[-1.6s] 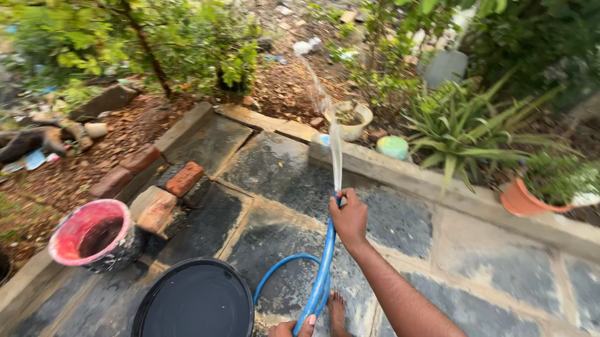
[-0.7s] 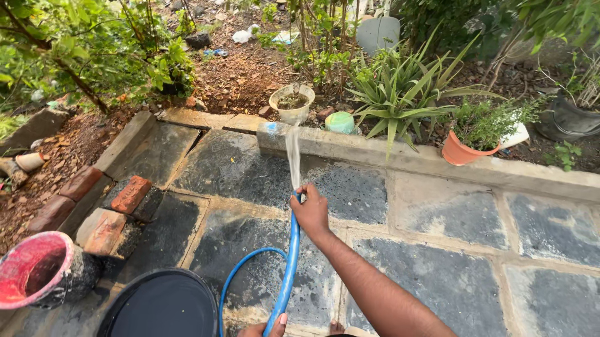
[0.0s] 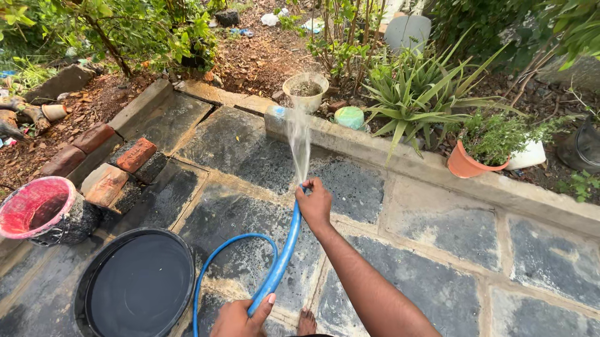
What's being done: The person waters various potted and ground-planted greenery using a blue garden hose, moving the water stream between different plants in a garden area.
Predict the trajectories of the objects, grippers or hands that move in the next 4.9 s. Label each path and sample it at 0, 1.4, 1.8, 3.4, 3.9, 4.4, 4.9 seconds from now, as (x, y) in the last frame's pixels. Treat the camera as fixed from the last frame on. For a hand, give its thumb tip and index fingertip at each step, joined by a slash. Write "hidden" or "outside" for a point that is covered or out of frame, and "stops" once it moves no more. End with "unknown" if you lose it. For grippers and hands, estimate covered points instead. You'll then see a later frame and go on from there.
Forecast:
blue garden hose: (286, 255) (313, 213) (292, 197) (407, 196) (411, 203) (390, 198) (386, 206)
left hand: (271, 297)/(258, 319) (293, 250)/(274, 273) (276, 228)/(263, 244) unknown
right hand: (299, 186)/(307, 183) (336, 153)/(350, 143) (319, 128)/(334, 121) (425, 120)/(430, 113) (425, 127)/(428, 121) (424, 115)/(422, 112) (408, 115)/(405, 113)

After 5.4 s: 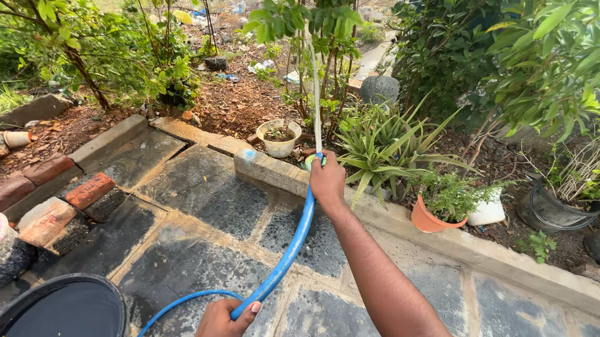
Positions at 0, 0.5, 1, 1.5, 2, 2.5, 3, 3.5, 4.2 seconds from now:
blue garden hose: (293, 248) (271, 244) (240, 258) (233, 258) (219, 249) (217, 253) (221, 253) (232, 257) (240, 260)
left hand: (256, 303)/(236, 328) (232, 301)/(214, 321) (205, 319)/(195, 336) (202, 317)/(200, 324) (192, 305)/(190, 309) (189, 309)/(187, 322) (189, 308)/(182, 327) (189, 316)/(178, 334) (197, 312)/(189, 329)
right hand: (318, 158)/(322, 154) (294, 159)/(302, 155) (259, 161)/(269, 156) (250, 160)/(261, 155) (239, 152)/(249, 144) (238, 158)/(249, 152) (246, 165)/(257, 160) (258, 177)/(268, 173) (275, 177)/(285, 174)

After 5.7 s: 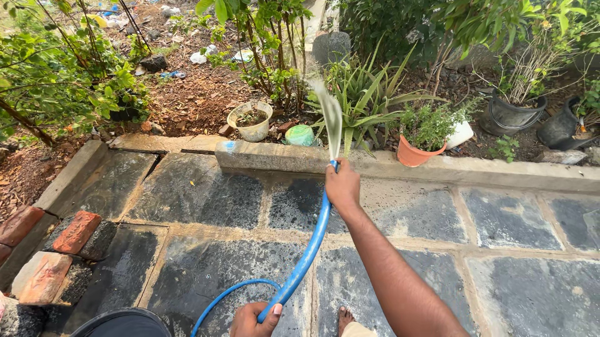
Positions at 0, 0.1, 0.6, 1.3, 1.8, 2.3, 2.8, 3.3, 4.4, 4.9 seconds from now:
blue garden hose: (313, 245) (316, 246) (326, 248) (330, 251) (322, 249) (321, 248) (320, 250) (310, 250) (325, 257) (338, 258)
left hand: (280, 305)/(269, 326) (283, 305)/(270, 326) (293, 304)/(280, 325) (293, 305)/(276, 327) (289, 304)/(273, 328) (285, 302)/(269, 326) (285, 303)/(269, 328) (281, 306)/(267, 329) (288, 303)/(272, 331) (306, 298)/(289, 321)
right hand: (330, 166)/(336, 163) (335, 165)/(340, 162) (344, 172)/(350, 168) (353, 174)/(360, 172) (342, 173)/(347, 171) (342, 175)/(348, 172) (341, 179)/(347, 177) (330, 150)/(336, 144) (348, 193)/(355, 192) (368, 181)/(374, 181)

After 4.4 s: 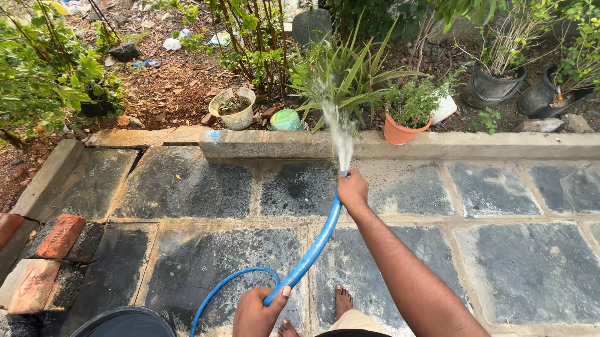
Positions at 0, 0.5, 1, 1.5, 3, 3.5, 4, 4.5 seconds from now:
blue garden hose: (322, 239) (335, 238) (388, 225) (418, 217) (420, 221) (407, 229) (428, 219) (412, 219)
left hand: (289, 287)/(275, 314) (306, 280)/(291, 303) (367, 267)/(350, 289) (410, 259)/(394, 284) (411, 274)/(396, 297) (405, 282)/(391, 305) (419, 264)/(404, 285) (405, 265)/(389, 286)
right hand: (340, 174)/(347, 172) (360, 161)/(366, 160) (405, 153)/(408, 152) (422, 149)/(420, 151) (418, 162)/(416, 160) (398, 164)/(397, 163) (430, 159)/(431, 159) (413, 158)/(413, 156)

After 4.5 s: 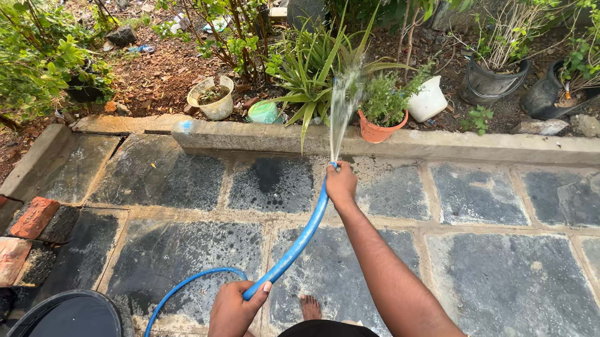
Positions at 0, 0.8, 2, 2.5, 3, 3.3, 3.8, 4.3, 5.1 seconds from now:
blue garden hose: (307, 234) (289, 232) (280, 235) (280, 235) (287, 235) (296, 236) (291, 238) (268, 238) (250, 226)
left hand: (270, 285)/(255, 304) (254, 290)/(241, 312) (242, 292)/(230, 310) (244, 289)/(230, 311) (249, 288)/(235, 311) (255, 287)/(240, 309) (252, 286)/(236, 310) (231, 296)/(219, 315) (215, 276)/(202, 302)
right hand: (330, 166)/(335, 164) (308, 157)/(315, 155) (304, 162)/(310, 161) (306, 159)/(312, 156) (313, 160)/(319, 159) (325, 167)/(332, 166) (319, 168)/(326, 167) (290, 164)/(297, 162) (275, 142)/(278, 144)

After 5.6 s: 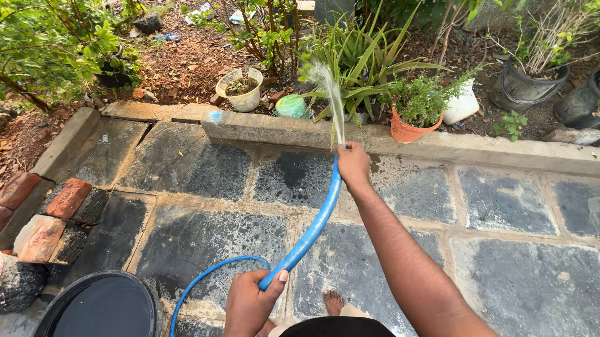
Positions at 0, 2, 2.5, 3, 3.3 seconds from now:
blue garden hose: (318, 223) (453, 309) (517, 313) (465, 234) (510, 218)
right hand: (341, 148)/(341, 149) (422, 204)/(433, 189) (498, 183)/(512, 163) (544, 128)/(556, 116) (579, 95)/(595, 81)

